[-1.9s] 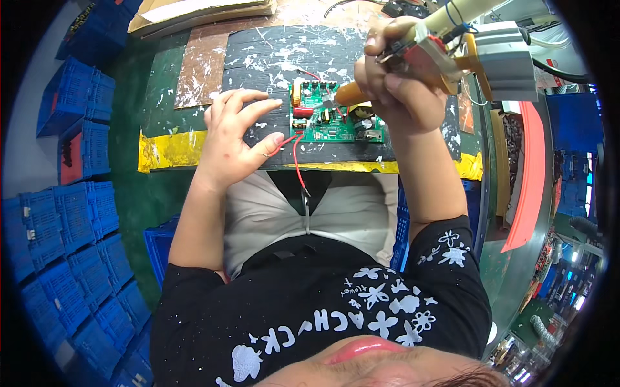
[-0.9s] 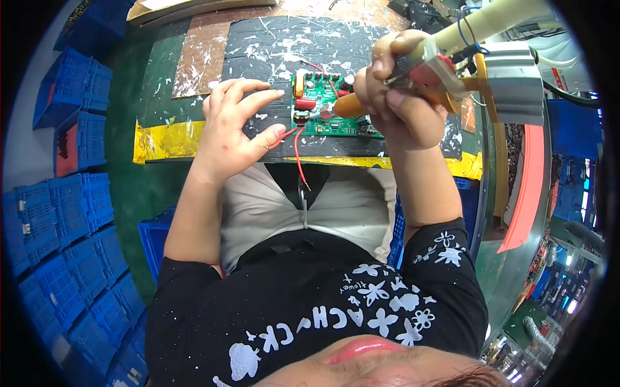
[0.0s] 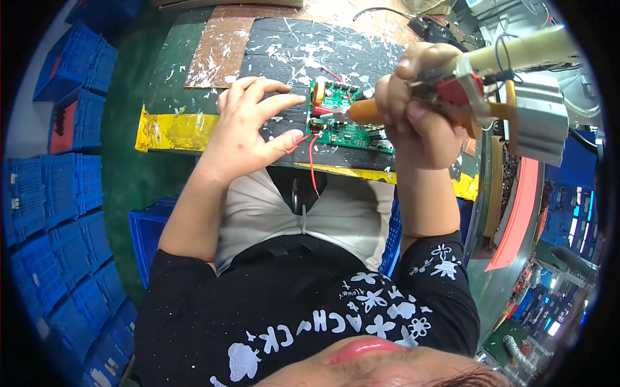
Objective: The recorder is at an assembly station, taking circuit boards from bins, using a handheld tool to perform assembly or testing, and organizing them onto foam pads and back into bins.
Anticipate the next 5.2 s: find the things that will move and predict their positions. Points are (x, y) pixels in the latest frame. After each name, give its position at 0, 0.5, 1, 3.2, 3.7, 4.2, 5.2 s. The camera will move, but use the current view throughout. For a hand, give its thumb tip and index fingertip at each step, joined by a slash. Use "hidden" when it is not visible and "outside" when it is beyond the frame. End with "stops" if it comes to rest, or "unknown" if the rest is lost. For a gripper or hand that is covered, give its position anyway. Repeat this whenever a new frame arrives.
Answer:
glue dispenser gun with orange nozzle: (470, 104) (443, 76) (462, 91) (471, 106) (456, 74) (452, 48) (466, 64)
left hand: (297, 138)/(299, 101) (296, 135)/(305, 105) (291, 133)/(317, 110) (280, 124)/(297, 98) unknown
right hand: (410, 110)/(417, 46) (379, 91)/(386, 38) (389, 101)/(405, 20) (414, 101)/(431, 47) (391, 68)/(407, 29) (393, 64)/(391, 27) (409, 55)/(418, 19)

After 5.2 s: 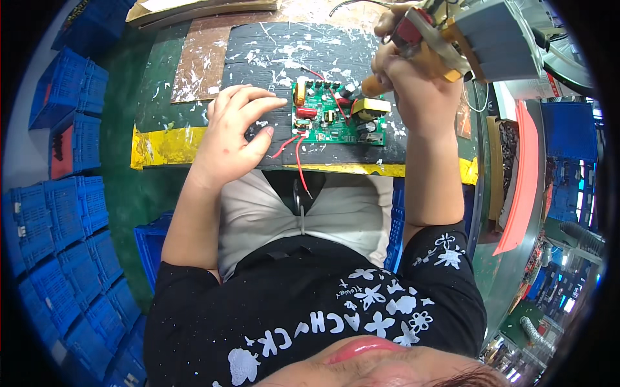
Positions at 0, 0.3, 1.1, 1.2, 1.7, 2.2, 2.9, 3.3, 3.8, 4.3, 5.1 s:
glue dispenser gun with orange nozzle: (441, 44) (435, 43) (447, 60) (468, 66) (440, 76) (479, 108) (370, 4) outside stops
green circuit board with red wires: (338, 114) (338, 114) (338, 114) (338, 114) (338, 114) (338, 114) (338, 114) (339, 113) (436, 165) (423, 224) (414, 200)
right hand: (383, 43)/(387, 5) (382, 53)/(380, 15) (384, 73)/(398, 20) (395, 65)/(405, 25) (387, 85)/(393, 37) (427, 108)/(440, 66) (339, 14)/outside (359, 109)/(376, 93) (449, 184)/(457, 170) (427, 231)/(424, 235) (419, 203)/(421, 209)

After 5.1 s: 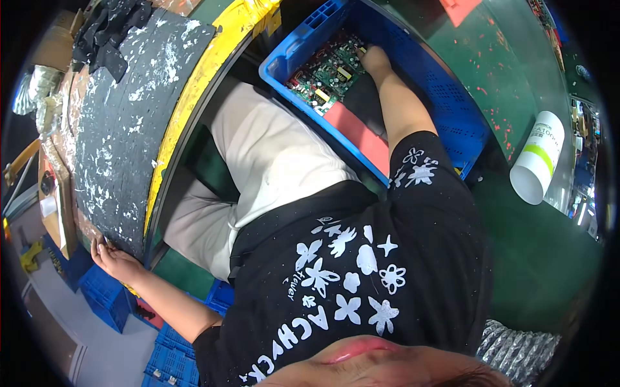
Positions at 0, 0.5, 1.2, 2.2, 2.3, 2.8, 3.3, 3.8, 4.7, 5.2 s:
green circuit board with red wires: hidden hidden (239, 321) (292, 289) (292, 285) (300, 281) (272, 290) (184, 316) (124, 140) (112, 188)
red foam sheet: hidden hidden (258, 281) (258, 281) (258, 281) (258, 281) (258, 281) (258, 281) (281, 261) (282, 255)
left hand: (98, 249)/(93, 239) (97, 249)/(92, 240) (107, 243)/(105, 237) (299, 277)/(299, 279) (291, 276)/(290, 282) (288, 275)/(293, 280) (268, 295)/(271, 292) (207, 338)/(188, 316) (259, 270)/(260, 280) (256, 253)/(250, 256)
right hand: (356, 51)/(367, 51) (354, 52)/(366, 52) (272, 99)/(266, 97) (140, 184)/(132, 185) (141, 178)/(132, 179) (137, 167)/(130, 168) (134, 175)/(123, 176) (202, 290)/(181, 284) (125, 102)/(130, 85) (129, 129)/(107, 131)

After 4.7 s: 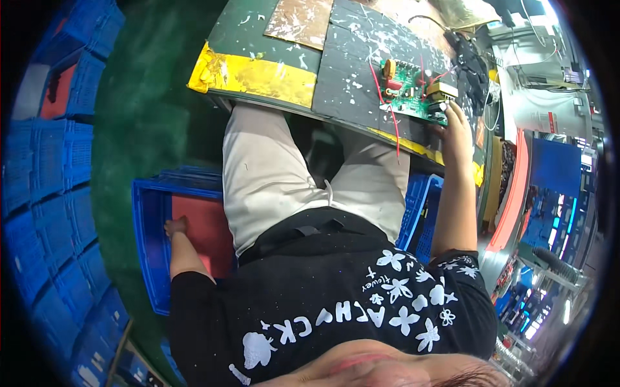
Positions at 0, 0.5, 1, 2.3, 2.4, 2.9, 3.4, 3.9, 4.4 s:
glue dispenser gun with orange nozzle: outside outside outside outside outside outside outside (469, 10) (485, 56)
red foam sheet: (203, 232) (198, 227) (184, 224) (490, 144) (515, 179) (506, 197) (517, 190) stops
left hand: (184, 217)/(169, 222) (188, 200)/(177, 194) (176, 229)/(174, 226) (281, 146)/(283, 124) (292, 129)/(296, 105) (333, 70)/(325, 38) (347, 81)/(337, 44) (354, 86)/(345, 47) (382, 107)/(386, 83)
right hand: (449, 106)/(445, 99) (473, 150)/(477, 137) (368, 199)/(364, 190) (512, 224)/(514, 218) (511, 237)/(512, 233) (507, 243)/(511, 255) (489, 35)/(496, 23) outside (454, 55)/(456, 26)

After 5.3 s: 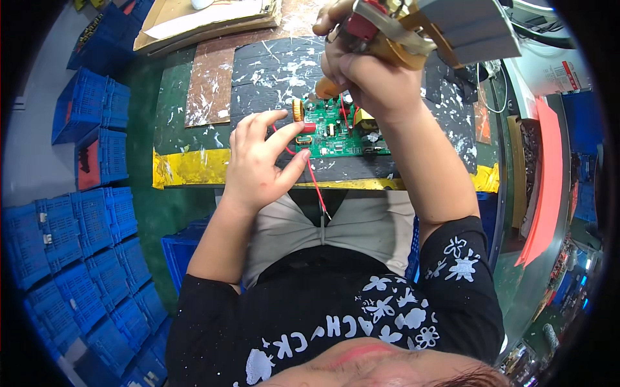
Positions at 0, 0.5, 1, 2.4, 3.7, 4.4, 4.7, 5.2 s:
glue dispenser gun with orange nozzle: (397, 34) (412, 36) (416, 50) (393, 28) (418, 32) (419, 23) (470, 66) (438, 61)
right hand: (331, 61)/(317, 34) (354, 64)/(343, 18) (355, 86)/(336, 27) (339, 57)/(324, 28) (369, 53)/(368, 37) (374, 32)/outside (374, 65)/(386, 15) (354, 92)/(351, 40)

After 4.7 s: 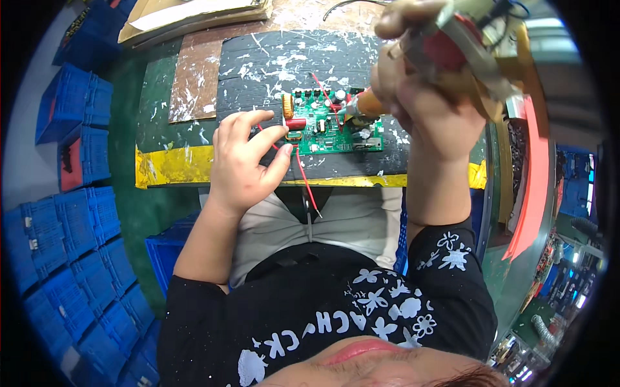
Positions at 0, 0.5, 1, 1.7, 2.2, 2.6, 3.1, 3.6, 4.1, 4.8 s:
glue dispenser gun with orange nozzle: (470, 66) (435, 59) (439, 50) (440, 69) (430, 68) (438, 84) (435, 92) (456, 88) (386, 72) (373, 80)
left hand: (285, 150)/(281, 130) (281, 149)/(278, 131) (286, 149)/(283, 131) (287, 149)/(283, 129) (289, 150)/(284, 127) (284, 146)/(282, 126) (282, 143)/(282, 126) (275, 138)/(276, 122) (274, 138)/(274, 117) (271, 132)/(270, 115)
right hand: (377, 60)/(391, 10) (351, 87)/(350, 33) (386, 76)/(378, 11) (367, 90)/(366, 9) (366, 90)/(360, 10) (369, 99)/(368, 21) (364, 113)/(370, 28) (396, 116)/(408, 18) (321, 98)/(310, 11) (291, 104)/(295, 23)

